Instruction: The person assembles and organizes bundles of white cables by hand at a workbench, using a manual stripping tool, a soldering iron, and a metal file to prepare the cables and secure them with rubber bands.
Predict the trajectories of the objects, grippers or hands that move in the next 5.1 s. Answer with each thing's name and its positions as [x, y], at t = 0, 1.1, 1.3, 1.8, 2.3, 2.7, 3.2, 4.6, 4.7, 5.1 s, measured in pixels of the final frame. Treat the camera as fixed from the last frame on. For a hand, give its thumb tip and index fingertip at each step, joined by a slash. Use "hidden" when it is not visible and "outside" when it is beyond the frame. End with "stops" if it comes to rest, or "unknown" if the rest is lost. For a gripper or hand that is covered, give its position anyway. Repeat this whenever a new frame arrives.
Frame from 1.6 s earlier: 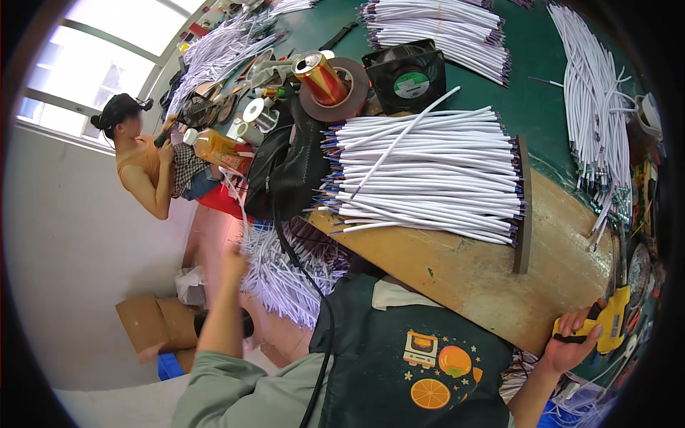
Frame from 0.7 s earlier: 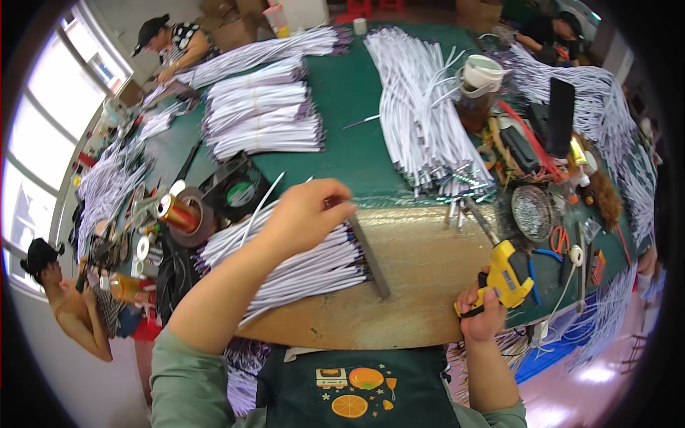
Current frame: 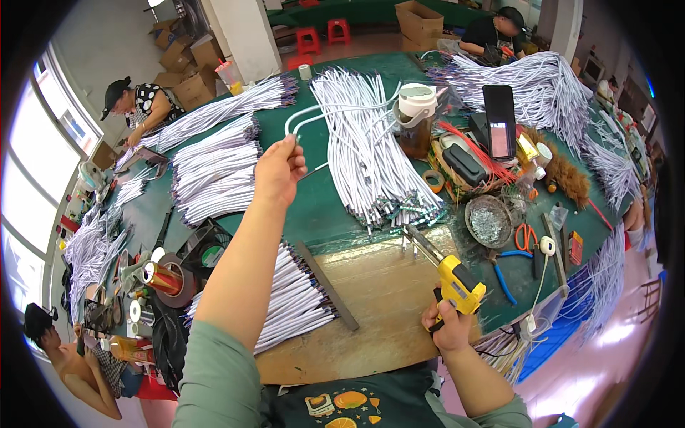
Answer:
yellow soldering gun: [455, 278] [435, 275] [440, 277] [439, 277] [448, 279] [457, 278] [458, 278] [462, 278] [461, 278] [436, 299]
long white cable with small circuit board: [326, 105] [303, 111] [298, 112] [339, 212] [335, 222] stops
long white cable with small circuit board: [345, 110] [329, 113] [326, 113] [330, 152] stops
left hand: [294, 138]/[297, 146] [349, 218]/[346, 221] [258, 156]/[264, 157] [326, 316]/[316, 319] [334, 330]/[321, 327] [291, 315]/[283, 306] [220, 292]/[218, 282] [306, 305]/[300, 291] [283, 287]/[276, 276] [298, 297]/[294, 294]
right hand: [441, 303]/[438, 286] [425, 300]/[424, 299] [426, 299]/[423, 297] [425, 301]/[422, 298] [428, 304]/[427, 302] [442, 303]/[439, 283] stops

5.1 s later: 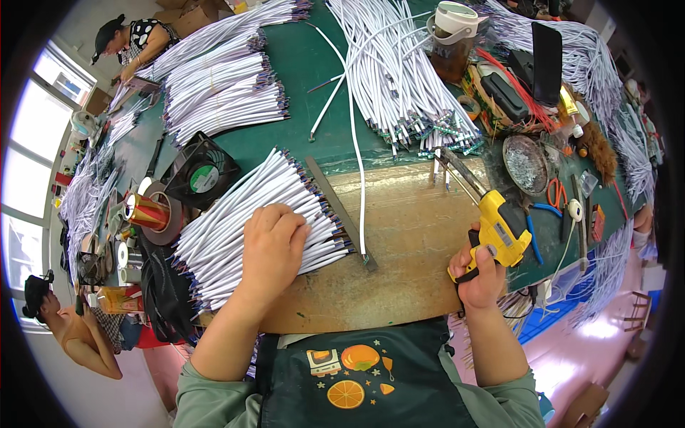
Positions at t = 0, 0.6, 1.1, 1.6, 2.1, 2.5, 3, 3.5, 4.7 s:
yellow soldering gun: [469, 243] [417, 274] [427, 265] [435, 261] [413, 244] [411, 246] [411, 247] [409, 249] [456, 324]
short white cable with stripped ends: hidden [314, 332] [312, 329] [269, 321] [297, 299] [297, 298] [301, 297] hidden hidden
left hand: [305, 227]/[301, 223] [370, 319]/[368, 315] [375, 316]/[369, 309] [322, 310]/[325, 307] [351, 275]/[348, 274] [353, 276]/[349, 274] [356, 273]/[355, 268] [361, 270]/[358, 267] [366, 269]/[361, 266]

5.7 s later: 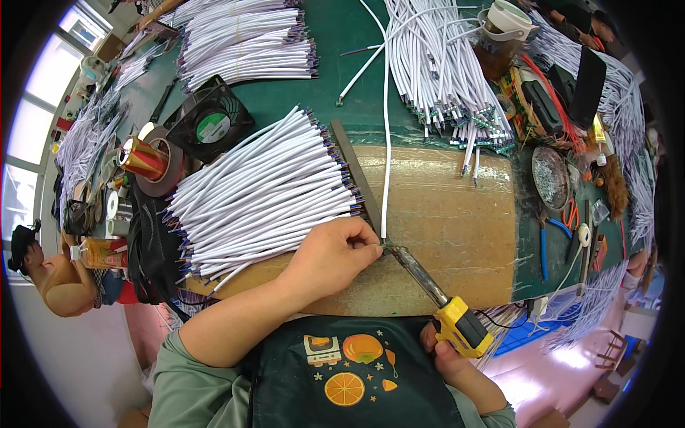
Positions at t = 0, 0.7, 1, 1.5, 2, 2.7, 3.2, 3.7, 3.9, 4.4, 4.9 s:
yellow soldering gun: [458, 322] [478, 301] [462, 267] [436, 286] [461, 318] [459, 322] [460, 320] [458, 322] [458, 322] [459, 320] [485, 302]
long white cable with small circuit board: [386, 112] [386, 112] [396, 158] [398, 161] [403, 169] stops
short white cable with stripped ends: hidden [308, 272] [318, 315] [315, 254] [314, 230] stops
left hand: [378, 251]/[372, 249] [381, 266]/[374, 256] [394, 342]/[399, 332] [378, 243]/[374, 241] [372, 250]/[367, 253] [377, 250]/[371, 257] stops
right hand: [433, 344]/[433, 336] [443, 327]/[441, 309] [424, 300]/[429, 242] [408, 313]/[418, 284] [422, 338]/[423, 306] [430, 347]/[434, 345] [431, 343]/[434, 342] [428, 344]/[432, 345] [429, 343]/[433, 344] [431, 344]/[432, 338] [459, 334]/[455, 306]

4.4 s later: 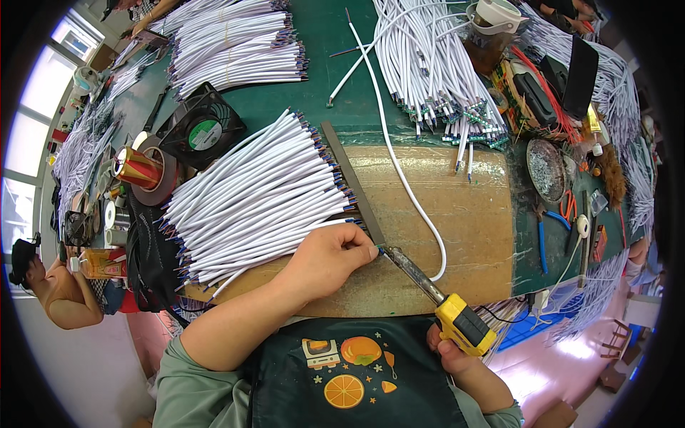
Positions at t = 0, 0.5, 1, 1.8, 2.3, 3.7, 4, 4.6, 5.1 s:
yellow soldering gun: [459, 318] [484, 300] [494, 258] [452, 230] [523, 207] [502, 242] [504, 242] [446, 279] [436, 272]
long white cable with small circuit board: [398, 171] [399, 170] [397, 167] [397, 141] [341, 28] [351, 110] stops
short white cable with stripped ends: [310, 231] [311, 230] [312, 228] [308, 322] [347, 218] [439, 194] stops
left hand: [375, 250]/[370, 254] [376, 250]/[369, 254] [376, 252]/[370, 256] [372, 344]/[388, 317] [307, 138]/[303, 100] [306, 228]/[299, 213] [301, 224]/[295, 212] [356, 317]/[358, 310] [367, 315]/[368, 306]
right hand: [432, 343]/[433, 337] [459, 332]/[454, 304] [474, 290]/[466, 254] [426, 272]/[424, 247] [501, 235]/[490, 209] [479, 271]/[477, 241] [481, 271]/[478, 240] [407, 307]/[412, 291] [395, 302]/[402, 287]

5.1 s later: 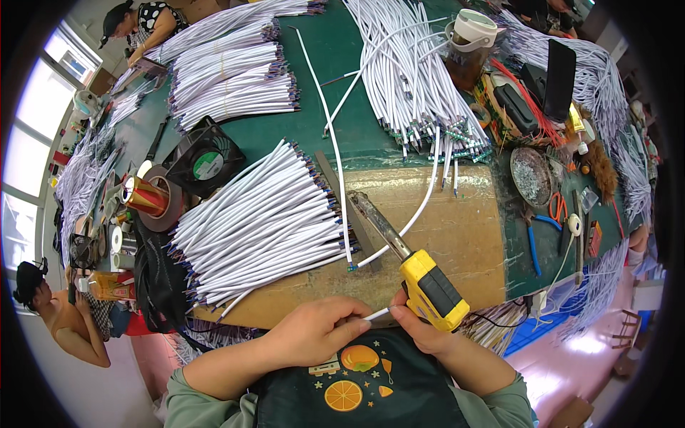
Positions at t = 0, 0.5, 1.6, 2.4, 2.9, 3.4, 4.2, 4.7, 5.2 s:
yellow soldering gun: [428, 282] [424, 291] [440, 300] [449, 319] [448, 332] [449, 328] [453, 329] [463, 321] [474, 317]
long white cable with small circuit board: [336, 148] [336, 148] [336, 148] [336, 148] [336, 148] [336, 148] [336, 148] [336, 148] [356, 153]
short white cable with stripped ends: [422, 209] [422, 209] [422, 209] [422, 209] [422, 209] [422, 209] [422, 209] [422, 209] [439, 203]
short white cable with stripped ends: [321, 330] [284, 302] [296, 294] [287, 291] [288, 289] [288, 289] [287, 288] [287, 287] [295, 288]
left hand: [366, 326]/[366, 318] [340, 283]/[339, 278] [351, 275]/[349, 266] [361, 276]/[360, 265] [363, 274]/[362, 267] unknown
right hand: [392, 313]/[397, 299] [386, 321]/[391, 308] [407, 329]/[409, 317] [418, 350]/[421, 335] [420, 357]/[424, 344] [423, 353]/[429, 334] [425, 355]/[430, 333] [438, 348]/[435, 330] [449, 345]/[448, 319]

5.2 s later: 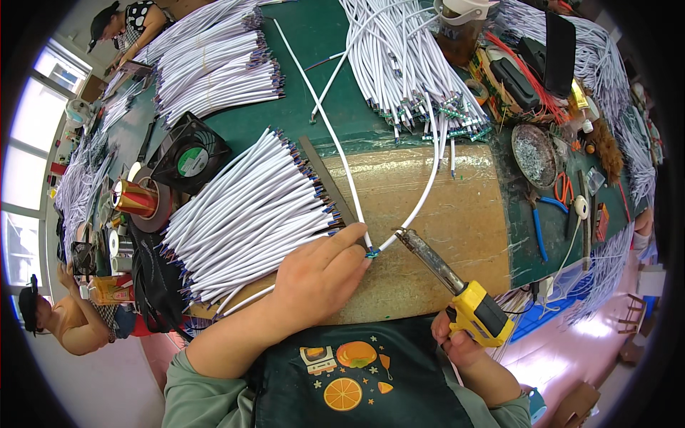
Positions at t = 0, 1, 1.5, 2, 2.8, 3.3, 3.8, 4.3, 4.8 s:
yellow soldering gun: [476, 308] [449, 274] [416, 231] [413, 232] [454, 321] [453, 321] [457, 319] [453, 320] [475, 308]
long white cable with small circuit board: [333, 137] [379, 162] [382, 163] [387, 166] stops
short white cable with stripped ends: [429, 187] [453, 207] [449, 206] [448, 207] stops
short white cable with stripped ends: [284, 284] [301, 282] stops
left hand: [360, 264]/[361, 253] [364, 262]/[357, 263] stops
right hand: [450, 338]/[448, 310] [418, 321]/[405, 278] [393, 279]/[392, 223] [391, 280]/[392, 226] [430, 349]/[429, 342] [429, 348]/[429, 337] [430, 351]/[432, 337] [429, 349]/[431, 332] [454, 345]/[445, 316]

